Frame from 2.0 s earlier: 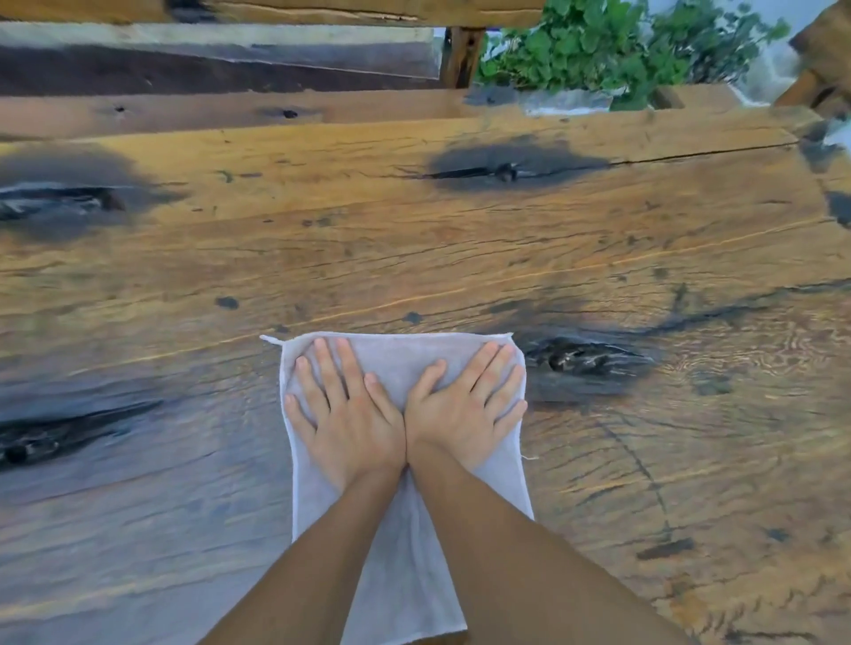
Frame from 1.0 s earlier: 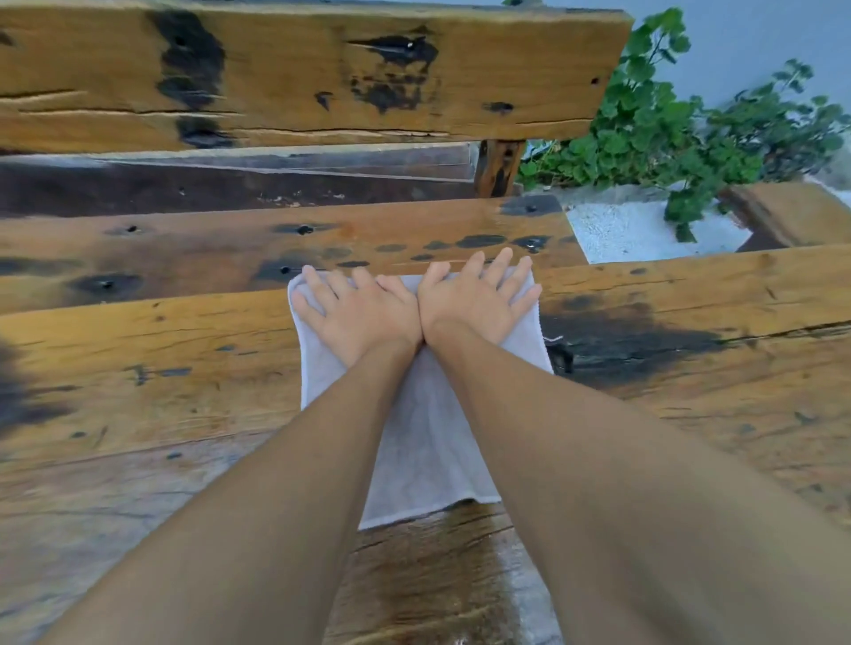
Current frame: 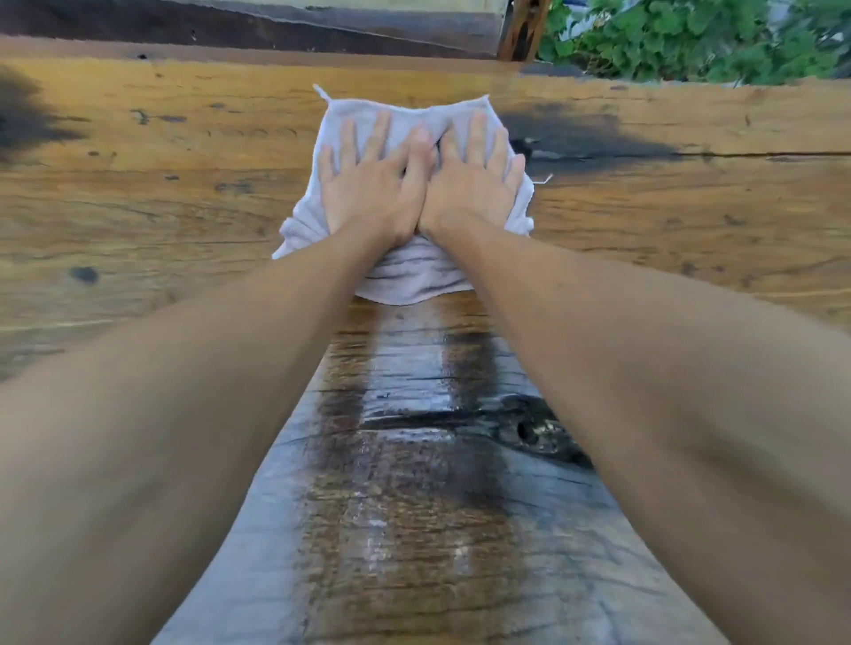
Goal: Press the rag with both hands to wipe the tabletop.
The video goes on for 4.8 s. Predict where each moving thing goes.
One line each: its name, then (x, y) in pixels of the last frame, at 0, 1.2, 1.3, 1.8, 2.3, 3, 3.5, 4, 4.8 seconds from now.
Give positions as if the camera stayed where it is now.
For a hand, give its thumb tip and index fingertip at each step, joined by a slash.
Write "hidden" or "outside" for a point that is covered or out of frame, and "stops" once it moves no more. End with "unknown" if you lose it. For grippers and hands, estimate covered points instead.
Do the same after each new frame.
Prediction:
pale gray rag: (412, 206) outside outside outside outside (569, 515) (567, 312) (556, 203) (574, 193)
left hand: (419, 150)/(421, 132) outside outside outside outside (537, 375)/(465, 322) (539, 187)/(487, 146) (534, 77)/(484, 43) (563, 118)/(514, 88)
right hand: (430, 155)/(449, 127) outside outside outside outside (624, 373)/(717, 373) (618, 193)/(695, 187) (602, 78)/(652, 70) (594, 114)/(624, 80)

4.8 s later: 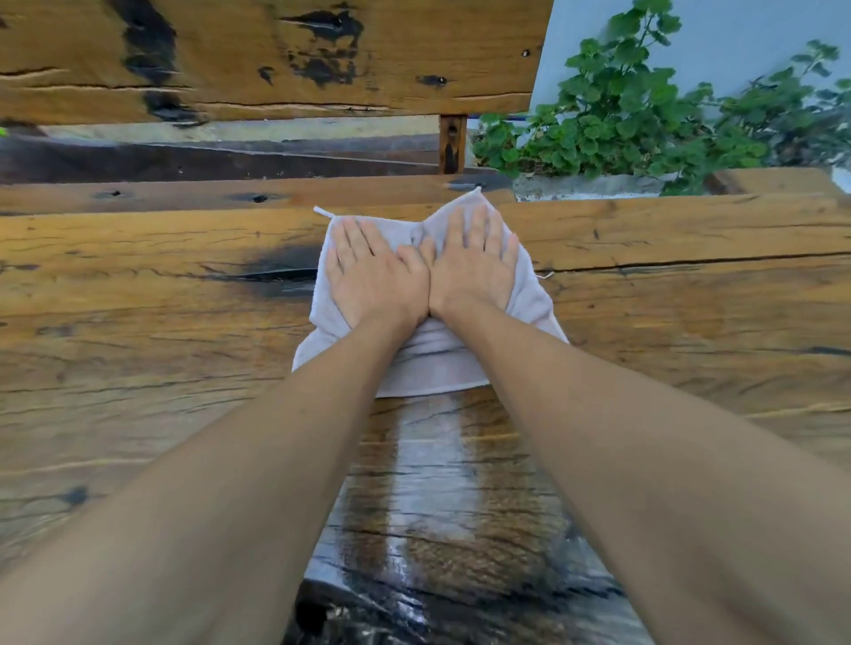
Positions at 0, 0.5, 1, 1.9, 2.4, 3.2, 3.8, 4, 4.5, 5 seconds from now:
pale gray rag: (428, 313) (459, 483) outside hidden outside (647, 560) (601, 336) (588, 309) (592, 285) (655, 387)
left hand: (395, 247)/(351, 222) (442, 431)/(392, 382) outside unknown
right hand: (431, 240)/(464, 207) (464, 428)/(498, 368) outside unknown

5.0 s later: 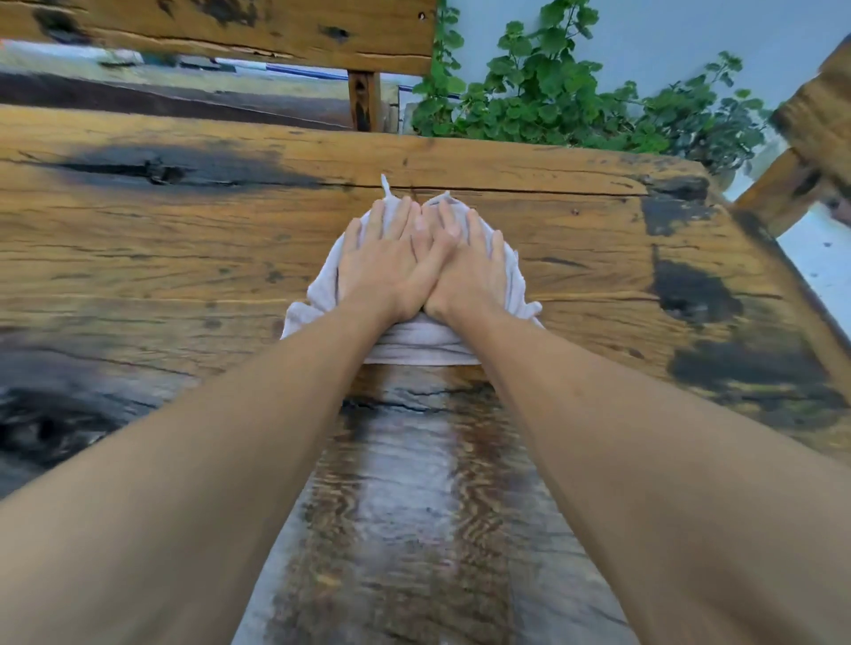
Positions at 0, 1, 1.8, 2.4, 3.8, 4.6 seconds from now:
pale gray rag: (418, 285) outside outside (579, 564) (541, 231) (570, 254)
left hand: (449, 234)/(418, 203) outside outside (518, 413)/(458, 373) (536, 130)/(510, 159) (573, 223)/(569, 180)
right hand: (410, 243)/(424, 204) outside outside (663, 434)/(737, 428) (565, 116)/(556, 167) (592, 186)/(610, 180)

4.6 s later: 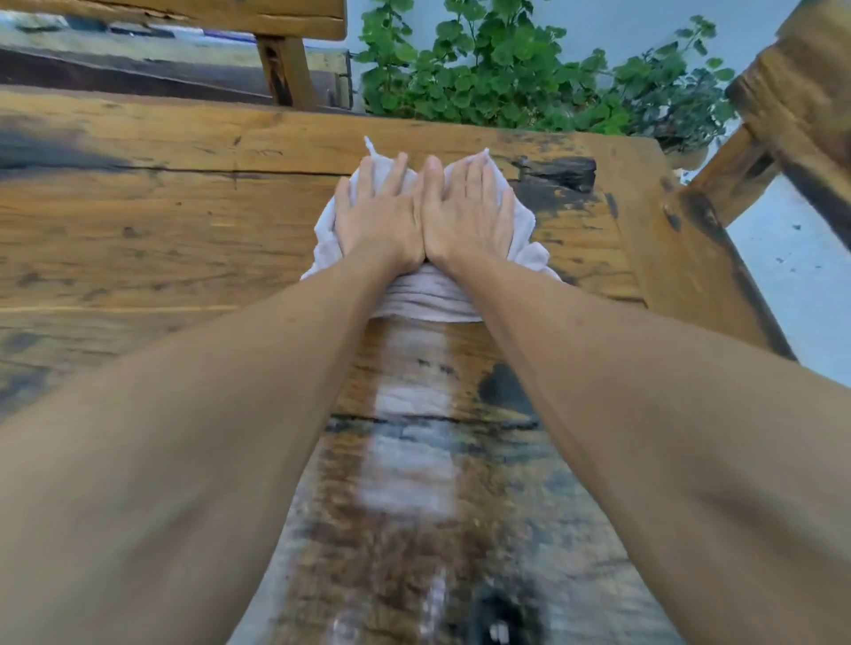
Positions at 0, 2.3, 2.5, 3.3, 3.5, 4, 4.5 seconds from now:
pale gray rag: (427, 246) (564, 532) (556, 389) (523, 249) (517, 244) (524, 227) (532, 297)
left hand: (424, 212)/(422, 161) (532, 397)/(459, 348) (526, 278)/(463, 246) (508, 127)/(464, 113) (511, 125)/(473, 128) (510, 135)/(475, 118) (523, 233)/(488, 197)

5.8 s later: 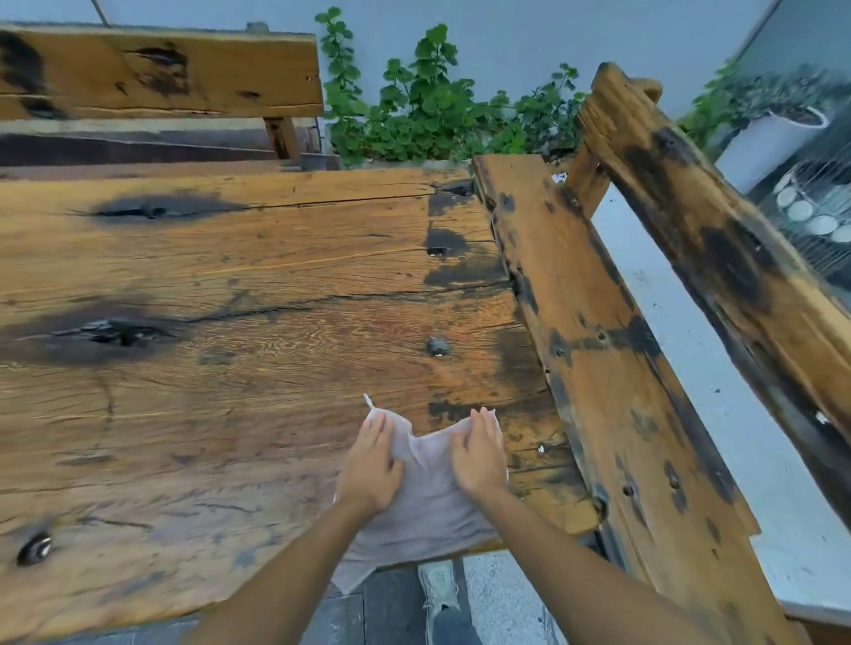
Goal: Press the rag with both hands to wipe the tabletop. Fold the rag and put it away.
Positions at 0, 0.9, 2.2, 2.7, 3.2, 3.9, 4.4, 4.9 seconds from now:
pale gray rag: (423, 495) (406, 437) (295, 447) (305, 425) (335, 413) (322, 406) (275, 402) (273, 412)
left hand: (398, 455)/(385, 418) (310, 365)/(313, 370) (182, 544)/(193, 542) (200, 429)/(209, 426) (280, 371)/(282, 376) (401, 435)/(397, 430) (244, 433)/(248, 435) (216, 441)/(213, 431)
right hand: (462, 428)/(478, 409) (479, 340)/(475, 349) (410, 538)/(402, 525) (418, 428)/(413, 423) (408, 371)/(412, 365) (397, 375)/(400, 372) (285, 350)/(283, 358) (317, 369)/(327, 366)

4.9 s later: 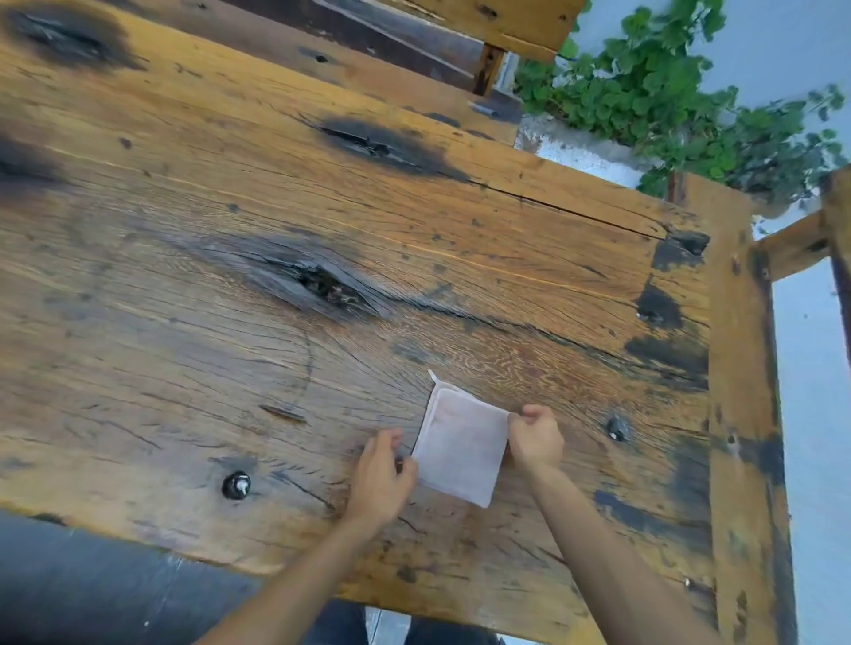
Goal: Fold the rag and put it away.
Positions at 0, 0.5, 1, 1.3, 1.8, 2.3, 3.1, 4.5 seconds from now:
pale gray rag: (461, 446) (465, 447) (393, 469) (159, 459) outside outside outside outside
left hand: (409, 457)/(401, 438) (442, 455)/(433, 462) (354, 487)/(352, 446) (114, 496)/(133, 437) outside outside outside outside
right hand: (512, 418)/(519, 416) (485, 459)/(489, 453) (425, 453)/(408, 425) (210, 426)/(168, 398) outside outside outside outside

